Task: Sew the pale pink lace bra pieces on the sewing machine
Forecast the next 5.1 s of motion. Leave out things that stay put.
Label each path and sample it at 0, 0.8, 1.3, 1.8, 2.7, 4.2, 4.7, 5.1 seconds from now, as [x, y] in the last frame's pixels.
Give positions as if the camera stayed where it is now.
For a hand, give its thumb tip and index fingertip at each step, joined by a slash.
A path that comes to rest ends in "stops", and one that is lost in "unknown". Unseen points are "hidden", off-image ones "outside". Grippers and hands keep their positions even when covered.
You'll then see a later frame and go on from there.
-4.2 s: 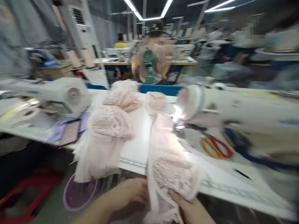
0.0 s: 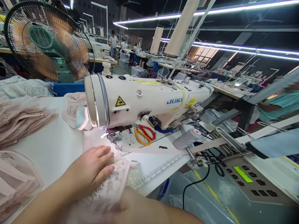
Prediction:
pale pink lace bra piece: [107, 180] [103, 172] [99, 168] [95, 168] [90, 170] [80, 176] [83, 176] [85, 176]
left hand: [109, 166]/[114, 155] [111, 159]/[111, 149] [110, 155]/[107, 144] [101, 154]/[104, 141] unknown
right hand: outside/[83, 206] [91, 220]/[101, 212] outside/[98, 200] [83, 204]/[89, 185] [123, 158]/[124, 161] [123, 157]/[115, 154] [126, 152]/[117, 151] [110, 191]/[104, 173]

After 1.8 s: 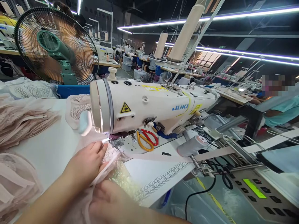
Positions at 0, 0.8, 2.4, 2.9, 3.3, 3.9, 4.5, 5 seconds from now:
pale pink lace bra piece: [96, 174] [91, 176] [80, 181] [83, 182] [86, 183] [93, 177] [93, 176] [93, 174]
right hand: [83, 217]/[89, 193] [125, 165]/[126, 167] [125, 163]/[117, 159] [128, 158]/[119, 156] [111, 201]/[105, 180] [118, 174]/[110, 166] [119, 177]/[113, 166] [118, 172]/[113, 163]

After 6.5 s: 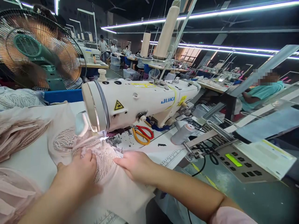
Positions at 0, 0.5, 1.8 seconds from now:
pale pink lace bra piece: [96, 165] [99, 162] [102, 158]
left hand: [95, 187]/[92, 160] [91, 169]/[88, 144] [119, 192]/[123, 180]
right hand: [123, 168]/[117, 164] [126, 164]/[114, 153] [145, 178]/[136, 177]

